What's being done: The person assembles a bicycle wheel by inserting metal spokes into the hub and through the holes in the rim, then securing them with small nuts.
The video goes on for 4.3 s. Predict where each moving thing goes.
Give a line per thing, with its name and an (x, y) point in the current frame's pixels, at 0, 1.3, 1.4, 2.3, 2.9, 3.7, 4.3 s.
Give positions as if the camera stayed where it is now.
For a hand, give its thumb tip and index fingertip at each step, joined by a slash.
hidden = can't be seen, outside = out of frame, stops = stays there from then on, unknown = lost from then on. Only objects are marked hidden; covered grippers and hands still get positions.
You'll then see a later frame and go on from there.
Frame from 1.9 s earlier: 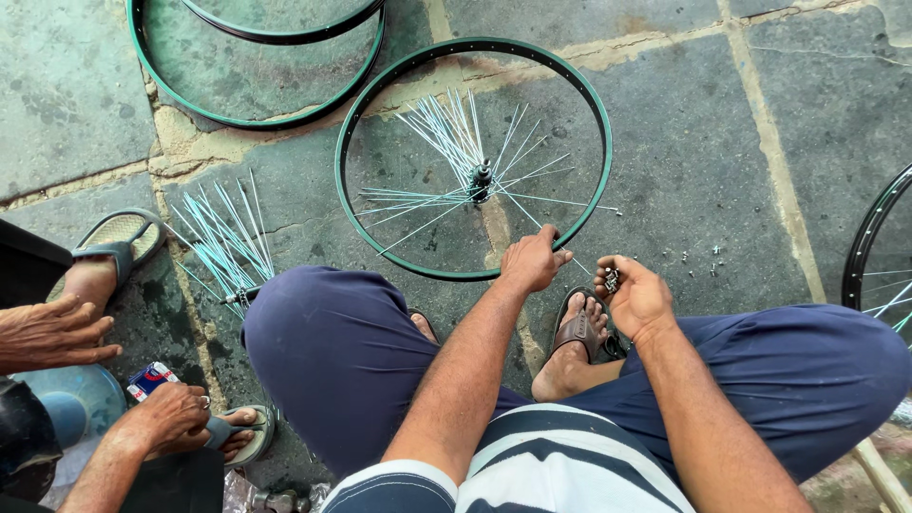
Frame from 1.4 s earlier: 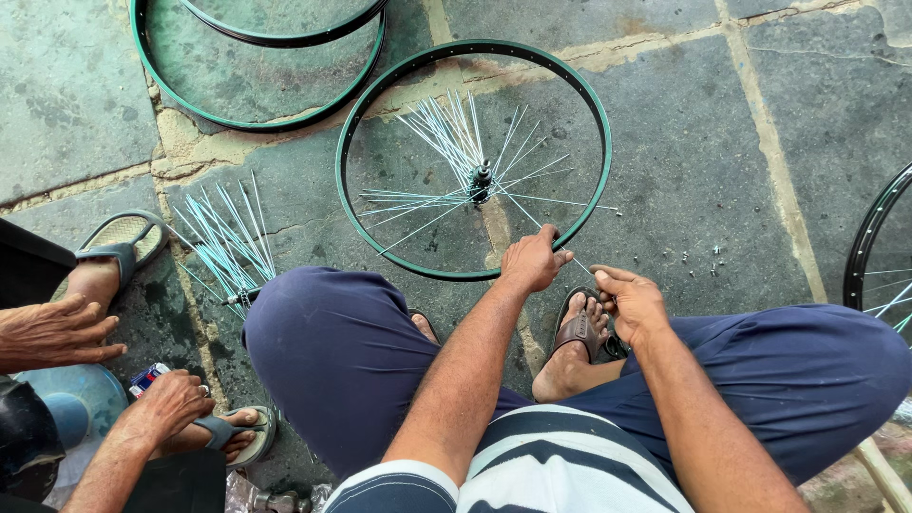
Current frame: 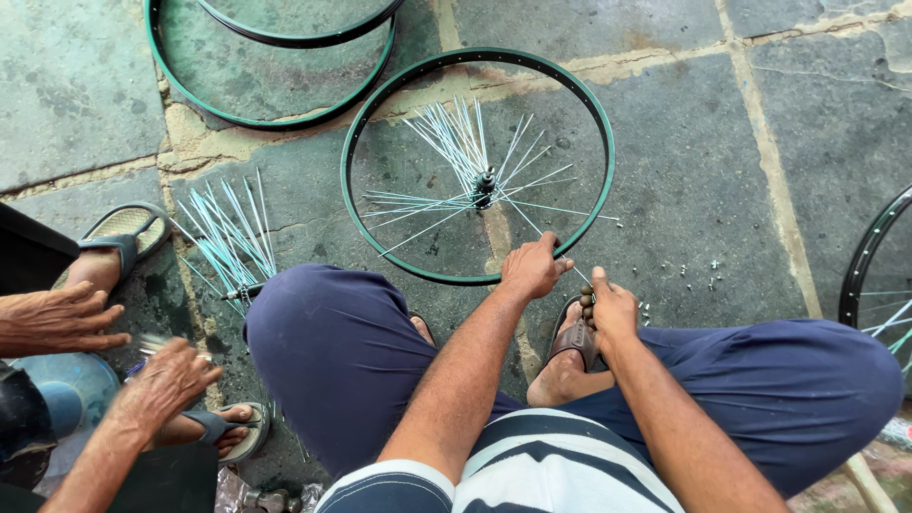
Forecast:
green and black bicycle rim: (477, 167) (476, 169) (475, 170) (490, 210) (490, 207) (502, 213) (520, 207)
black wheel hub with metal spokes: (483, 190) (480, 192) (480, 192) (477, 197) (477, 200) (485, 214) (514, 204)
handful of small metal spoke nuts: (591, 308) (591, 309) (591, 309) hidden hidden hidden (647, 303)
left hand: (572, 264)/(554, 250) (572, 264)/(553, 249) (572, 265)/(553, 249) (463, 220)/(458, 214) (461, 191)/(462, 188) (535, 287)/(525, 303) (591, 270)/(589, 285)
right hand: (597, 271)/(587, 292) (603, 273)/(587, 294) (588, 271)/(589, 285) (570, 272)/(576, 281) (575, 273)/(580, 280) (589, 259)/(592, 276) (649, 287)/(645, 277)

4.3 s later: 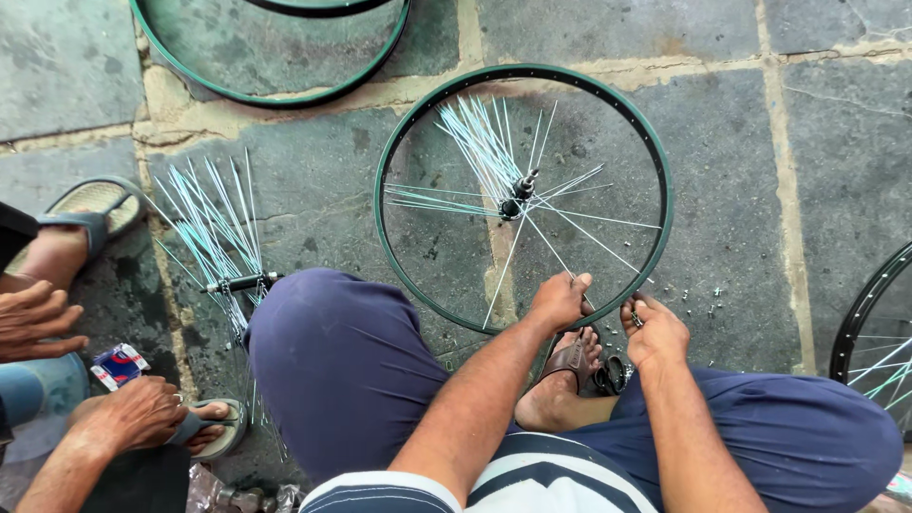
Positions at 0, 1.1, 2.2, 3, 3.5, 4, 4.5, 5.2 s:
green and black bicycle rim: (523, 201) (521, 192) (514, 170) stops
black wheel hub with metal spokes: (517, 197) (520, 194) (522, 190) (528, 187) stops
handful of small metal spoke nuts: (636, 318) (644, 310) (630, 312) (626, 317) (625, 316) (617, 315) stops
left hand: (589, 279)/(583, 294) (592, 273)/(584, 290) (601, 255)/(597, 275) stops
right hand: (640, 302)/(637, 292) (645, 288)/(648, 281) (635, 299)/(630, 284) (629, 292)/(628, 294) (627, 296)/(627, 292) (633, 288)/(616, 301) (634, 284)/(611, 306) (634, 281)/(616, 301)

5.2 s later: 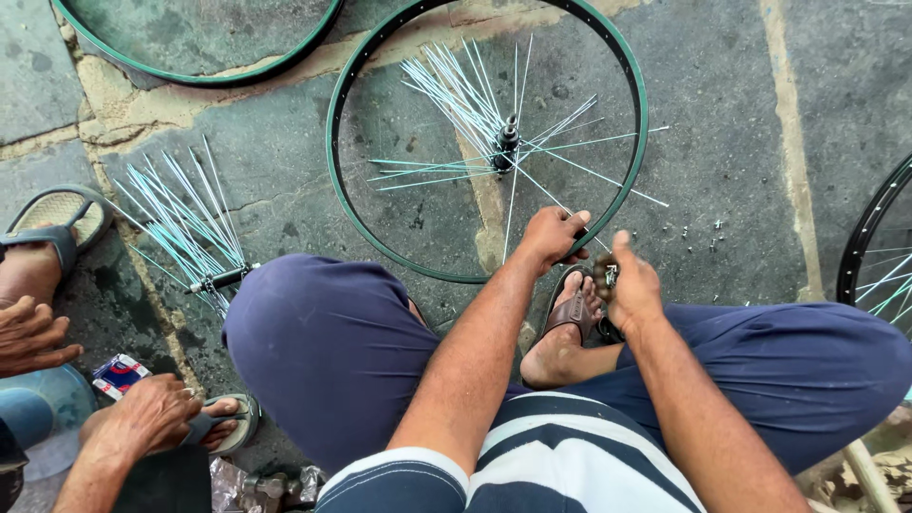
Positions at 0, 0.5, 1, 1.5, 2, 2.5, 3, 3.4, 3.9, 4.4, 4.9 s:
black wheel hub with metal spokes: (506, 145) (509, 142) (512, 125) (510, 118) (513, 119) (507, 122) (504, 117) (505, 116) (501, 126) (495, 127) (492, 134)
handful of small metal spoke nuts: (610, 275) (595, 254) (608, 238) (613, 240) (616, 238) (638, 245) (627, 276) (630, 270) (619, 277) hidden hidden
left hand: (586, 213)/(581, 231) (563, 201)/(547, 211) (554, 231)/(543, 232) (569, 214)/(549, 216) (574, 222)/(553, 224) (579, 218)/(570, 228) (592, 201)/(587, 212) (598, 194)/(590, 207) (594, 206)/(588, 218) (589, 209)/(583, 219) (582, 212)/(576, 221)
right hand: (624, 238)/(608, 261) (587, 226)/(588, 234) (606, 214)/(608, 222) (614, 213)/(613, 220) (618, 207)/(616, 214) (642, 226)/(639, 218) (634, 251)/(629, 250) (625, 249)/(629, 238) (614, 252)/(619, 245) (614, 239)/(601, 256) (604, 236)/(597, 249)

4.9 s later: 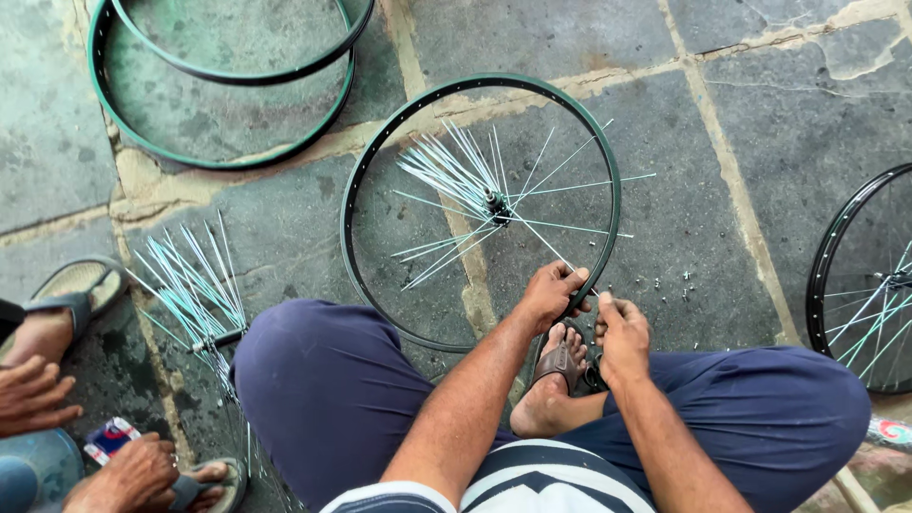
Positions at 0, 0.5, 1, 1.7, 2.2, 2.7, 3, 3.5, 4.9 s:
green and black bicycle rim: (480, 212) (478, 213) (476, 220) (478, 219) (472, 218) (462, 242) (466, 246) (463, 245) (452, 244)
black wheel hub with metal spokes: (497, 208) (497, 207) (494, 214) (491, 200) (468, 218) (455, 234) (457, 239) (458, 243) (450, 241)
left hand: (585, 268)/(582, 277) (584, 271)/(579, 281) (579, 278)/(576, 288) (478, 197)/(475, 174) (453, 214)/(450, 195) (429, 265)/(425, 247) (467, 249)/(442, 254) (470, 194)/(468, 190) (455, 202)/(455, 195)
right hand: (608, 288)/(603, 301) (602, 291)/(600, 304) (599, 291)/(596, 305) (577, 274)/(581, 283) (569, 269)/(573, 283) (559, 273)/(561, 283) (560, 280)/(564, 290) (561, 281)/(565, 290) (550, 278)/(555, 288)

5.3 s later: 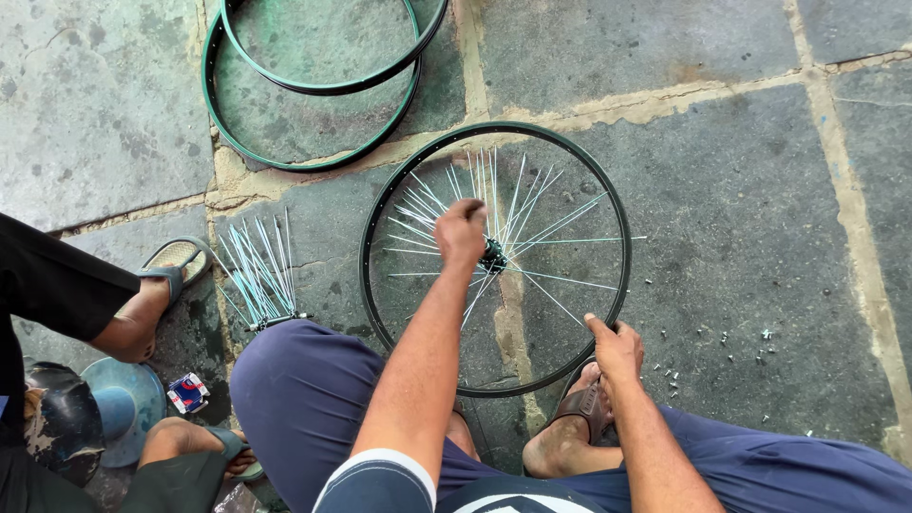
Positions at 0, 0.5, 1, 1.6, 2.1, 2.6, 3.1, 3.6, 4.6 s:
green and black bicycle rim: (494, 259) (495, 259) (495, 259) (495, 252) (501, 252) (499, 258) (498, 260) (514, 263) (517, 249)
black wheel hub with metal spokes: (492, 256) (494, 256) (497, 258) (488, 252) (500, 252) (497, 258) (495, 260) (505, 262) (518, 242)
left hand: (485, 211)/(484, 206) (500, 222)/(504, 217) (508, 225)/(507, 223) (473, 203)/(465, 206) (508, 262)/(488, 268) (461, 287)/(459, 266) (482, 306)/(477, 305) (563, 356)/(561, 356) (602, 338)/(600, 351)
right hand: (590, 317)/(598, 328) (588, 316)/(596, 327) (589, 317)/(597, 327) (587, 314)/(596, 328) (591, 311)/(601, 321) (593, 315)/(603, 325) (591, 315)/(604, 317) (624, 311)/(624, 322) (674, 354)/(670, 349)

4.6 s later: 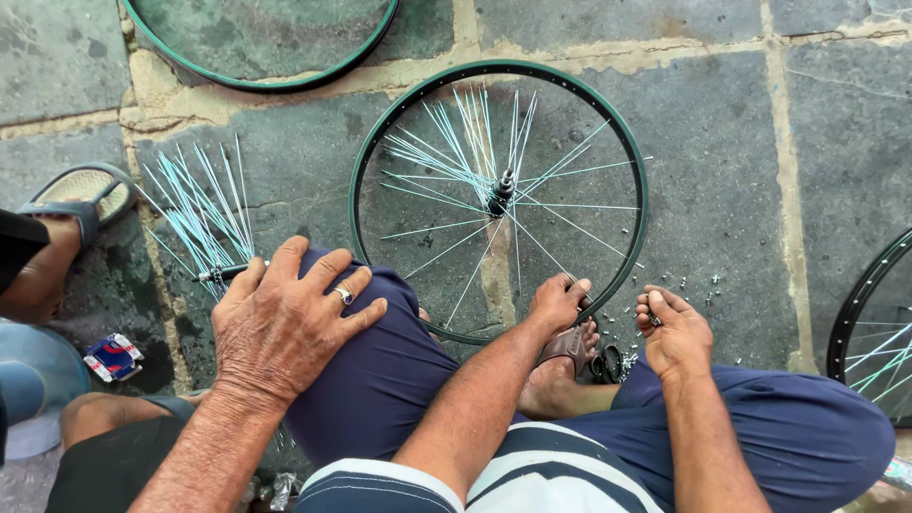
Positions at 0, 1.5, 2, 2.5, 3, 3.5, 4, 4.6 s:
green and black bicycle rim: (499, 202) (502, 203) (503, 205) (500, 206) (503, 205) (507, 210) (515, 209) (522, 198)
black wheel hub with metal spokes: (500, 195) (509, 207) (509, 207) (506, 207) (507, 206) (509, 210) (512, 203) (519, 189)
handful of small metal spoke nuts: (654, 319) (614, 329) (611, 324) hidden hidden hidden hidden hidden
left hand: (586, 285)/(580, 298) (592, 277)/(590, 293) (589, 276)/(588, 295) (587, 277)/(583, 294) (589, 274)/(586, 292) (581, 265)/(571, 276) (572, 313)/(560, 309) (576, 287)/(568, 282)
right hand: (655, 293)/(650, 289) (615, 299)/(608, 306) (628, 293)/(603, 312) (622, 293)/(601, 317) (623, 288)/(607, 313) (602, 289)/(602, 297) (625, 276)/(631, 287) (625, 270)/(630, 275)

